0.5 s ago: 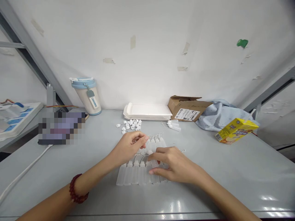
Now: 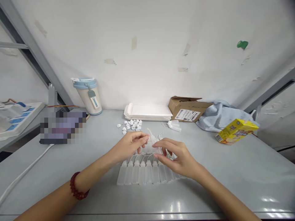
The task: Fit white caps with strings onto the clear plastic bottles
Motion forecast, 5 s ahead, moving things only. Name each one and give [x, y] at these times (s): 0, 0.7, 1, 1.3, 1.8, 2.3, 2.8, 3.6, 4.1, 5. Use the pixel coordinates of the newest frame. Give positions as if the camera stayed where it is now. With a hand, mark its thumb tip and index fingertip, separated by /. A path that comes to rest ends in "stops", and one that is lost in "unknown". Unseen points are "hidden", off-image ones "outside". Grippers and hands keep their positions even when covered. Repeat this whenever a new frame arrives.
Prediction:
white cap: [147, 139] [149, 142] [150, 144] stops
left hand: [149, 137]/[150, 144] [151, 139]/[151, 147] [152, 142]/[151, 148] [152, 146]/[153, 144] [154, 144]/[150, 154] [152, 143]/[150, 154] [152, 148]/[154, 150] [152, 142]/[151, 154] [151, 146]/[150, 154] [154, 144]/[147, 158]
right hand: [157, 156]/[152, 149] [161, 144]/[158, 147] [159, 144]/[158, 147] [160, 142]/[159, 145] [160, 143]/[159, 146] [160, 142]/[160, 146] [159, 142]/[159, 146] [161, 142]/[155, 140] [162, 139]/[156, 143] [160, 143]/[155, 143]

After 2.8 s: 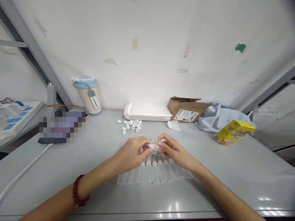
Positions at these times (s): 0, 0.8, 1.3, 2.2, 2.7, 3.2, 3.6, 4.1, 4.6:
clear plastic bottle: [157, 147] [159, 143] [159, 143] [159, 144] [159, 144] [158, 142] [170, 128] [178, 129] [178, 130]
white cap: [151, 146] [150, 144] [151, 144] [152, 145] [152, 146] [150, 144] [163, 128] [172, 129] [172, 130]
left hand: [152, 148]/[153, 150] [153, 142]/[152, 154] [151, 146]/[150, 153] [154, 144]/[148, 158] [152, 147]/[145, 158] [150, 145]/[149, 145] [120, 122]/[123, 120] [118, 125]/[123, 123] [118, 125]/[121, 125]
right hand: [159, 142]/[159, 145] [161, 142]/[155, 140] [162, 139]/[156, 143] [160, 142]/[155, 143] [161, 141]/[158, 145] [162, 137]/[161, 143] [172, 127]/[171, 127] [177, 130]/[178, 130] [178, 132]/[179, 128]

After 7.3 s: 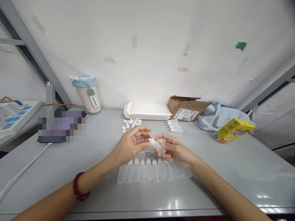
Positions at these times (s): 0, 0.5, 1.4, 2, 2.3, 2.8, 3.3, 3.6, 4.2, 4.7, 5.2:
clear plastic bottle: [159, 147] [159, 149] [157, 145] [157, 144] [156, 143] [156, 143] [156, 144] [157, 144] [158, 140] [158, 146] [159, 143]
left hand: [153, 143]/[151, 132] [153, 144]/[152, 134] [151, 139]/[148, 135] [152, 144]/[151, 131] [151, 136]/[149, 131] [150, 142]/[151, 131] [152, 140]/[153, 133] [152, 143]/[154, 135] [151, 138]/[149, 147] [154, 144]/[151, 156] [152, 144]/[147, 157]
right hand: [159, 141]/[157, 142] [159, 142]/[158, 143] [155, 148]/[154, 142] [159, 141]/[158, 142] [159, 141]/[158, 141] [159, 140]/[159, 141] [159, 141]/[159, 142] [159, 140]/[161, 142] [162, 136]/[163, 139] [159, 143]/[160, 143] [160, 143]/[158, 143]

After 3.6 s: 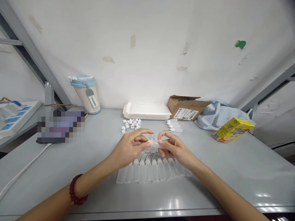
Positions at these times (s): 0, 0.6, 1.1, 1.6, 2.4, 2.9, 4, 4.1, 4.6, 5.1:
clear plastic bottle: [156, 144] [158, 140] [157, 146] [159, 143] [158, 143] [158, 143] [176, 131] [177, 133] stops
white cap: [150, 143] [151, 139] [151, 146] [150, 144] [151, 144] [151, 145] [171, 132] stops
left hand: [151, 143]/[154, 135] [150, 138]/[149, 147] [153, 144]/[150, 156] [152, 144]/[147, 157] [152, 144]/[148, 156] [153, 145]/[146, 159] [145, 134]/[142, 141] [145, 133]/[141, 141] [143, 133]/[140, 140] [139, 128]/[137, 134]
right hand: [159, 139]/[160, 142] [161, 135]/[163, 139] [158, 143]/[159, 143] [160, 143]/[157, 143] [161, 140]/[159, 142] [161, 141]/[161, 145] [178, 131]/[177, 130] [179, 133]/[178, 132] [181, 135]/[180, 135] [180, 133]/[180, 132]

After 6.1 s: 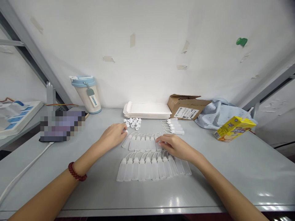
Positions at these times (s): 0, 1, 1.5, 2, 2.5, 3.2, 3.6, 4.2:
clear plastic bottle: [158, 144] [160, 137] [156, 136] [152, 142] [153, 141] stops
white cap: [126, 131] [132, 128] [145, 137] [146, 136] [147, 138] stops
left hand: [126, 132]/[127, 133] [133, 129]/[132, 130] [147, 136]/[146, 139] [148, 135]/[148, 138] [149, 138]/[148, 140] [150, 136]/[150, 140] [149, 139]/[149, 143] [150, 136]/[149, 144]
right hand: [162, 143]/[156, 145] [160, 143]/[156, 140] [158, 144]/[154, 140] [155, 153]/[149, 149] [158, 147]/[154, 146] [158, 143]/[159, 142] stops

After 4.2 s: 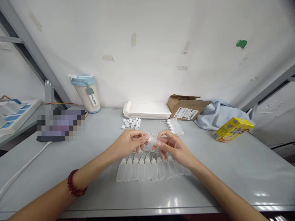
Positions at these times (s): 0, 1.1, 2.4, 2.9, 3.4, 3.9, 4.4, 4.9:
left hand: [150, 137]/[149, 144] [151, 142]/[152, 146] [151, 143]/[149, 150] [152, 141]/[153, 146] [151, 137]/[147, 152] [151, 141]/[148, 151] [150, 143]/[149, 148] [152, 138]/[151, 150]
right hand: [158, 142]/[159, 141] [158, 143]/[155, 141] [161, 140]/[159, 142] [162, 137]/[158, 140] [160, 142]/[156, 137] [160, 141]/[157, 141] [161, 137]/[161, 145] [161, 140]/[157, 138]

